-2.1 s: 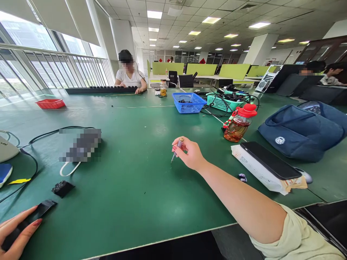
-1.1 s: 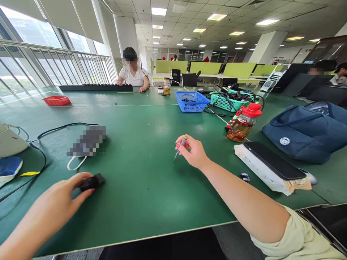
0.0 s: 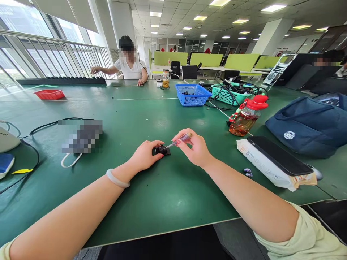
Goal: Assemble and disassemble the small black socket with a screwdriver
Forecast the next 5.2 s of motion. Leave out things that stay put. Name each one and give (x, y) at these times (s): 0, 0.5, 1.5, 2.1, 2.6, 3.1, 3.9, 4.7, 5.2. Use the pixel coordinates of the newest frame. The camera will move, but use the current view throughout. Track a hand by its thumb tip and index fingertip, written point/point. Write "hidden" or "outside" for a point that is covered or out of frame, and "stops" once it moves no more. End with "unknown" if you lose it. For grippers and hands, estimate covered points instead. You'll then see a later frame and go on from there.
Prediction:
slim silver screwdriver: (178, 141) (175, 153) (177, 143) (179, 137) stops
right hand: (177, 140)/(177, 141) (170, 154)/(169, 155) (177, 141)/(176, 143) (180, 133)/(182, 135) (181, 132)/(184, 133) (181, 128)/(183, 134) (178, 133)/(181, 136) stops

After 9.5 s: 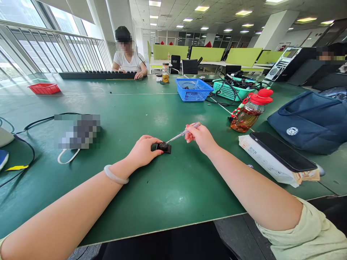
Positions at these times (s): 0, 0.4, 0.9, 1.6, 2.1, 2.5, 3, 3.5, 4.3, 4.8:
smartphone with white power bank: (82, 132) (82, 132) (82, 132) (82, 132) (82, 132) (82, 132) (82, 132) (82, 132) (83, 127) (88, 116)
left hand: (162, 151)/(163, 144) (162, 151)/(163, 144) (162, 151)/(163, 144) (162, 150)/(164, 144) (163, 151)/(164, 145) (162, 151)/(162, 145) (158, 150)/(158, 144) (158, 149)/(157, 145) (94, 132)/(69, 122) (96, 132)/(72, 108)
right hand: (184, 126)/(186, 130) (185, 124)/(184, 130) (181, 124)/(186, 131) (188, 123)/(192, 129) (185, 122)/(188, 131) (184, 122)/(187, 131) (180, 127)/(183, 135) stops

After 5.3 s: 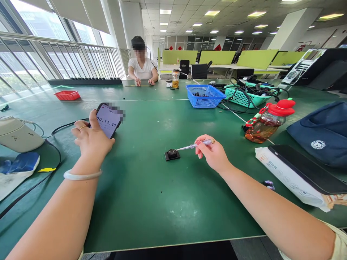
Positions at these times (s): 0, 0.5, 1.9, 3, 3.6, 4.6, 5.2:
slim silver screwdriver: (194, 146) (194, 146) (196, 146) (194, 158) (191, 166) (184, 173) (194, 163)
smartphone with white power bank: (108, 121) (109, 121) (105, 140) stops
left hand: (115, 137)/(93, 112) (117, 135)/(94, 113) (147, 138)/(136, 122) (171, 155)/(175, 150) (171, 155)/(175, 150) (170, 155)/(175, 150) (171, 155)/(174, 147)
right hand: (195, 140)/(196, 146) (195, 140)/(196, 147) (195, 140)/(197, 147) (194, 160)/(191, 162) (190, 166)/(187, 168) (182, 175)/(183, 177) (185, 161)/(190, 168)

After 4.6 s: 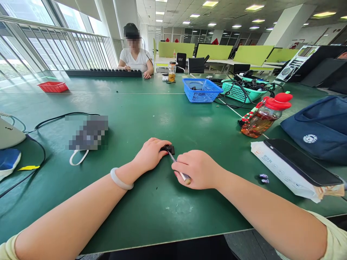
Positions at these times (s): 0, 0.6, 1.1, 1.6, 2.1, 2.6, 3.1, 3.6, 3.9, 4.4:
slim silver screwdriver: (179, 168) (191, 158) (192, 145) (191, 142) (191, 142) (190, 140) (187, 140) stops
right hand: (177, 171)/(178, 172) (181, 156)/(186, 163) (190, 133)/(193, 146) (190, 127)/(192, 139) (188, 135)/(193, 144) (188, 141)/(188, 139) (188, 135)/(186, 140) (191, 133)/(194, 129) (191, 131)/(193, 132) (189, 130)/(193, 135)

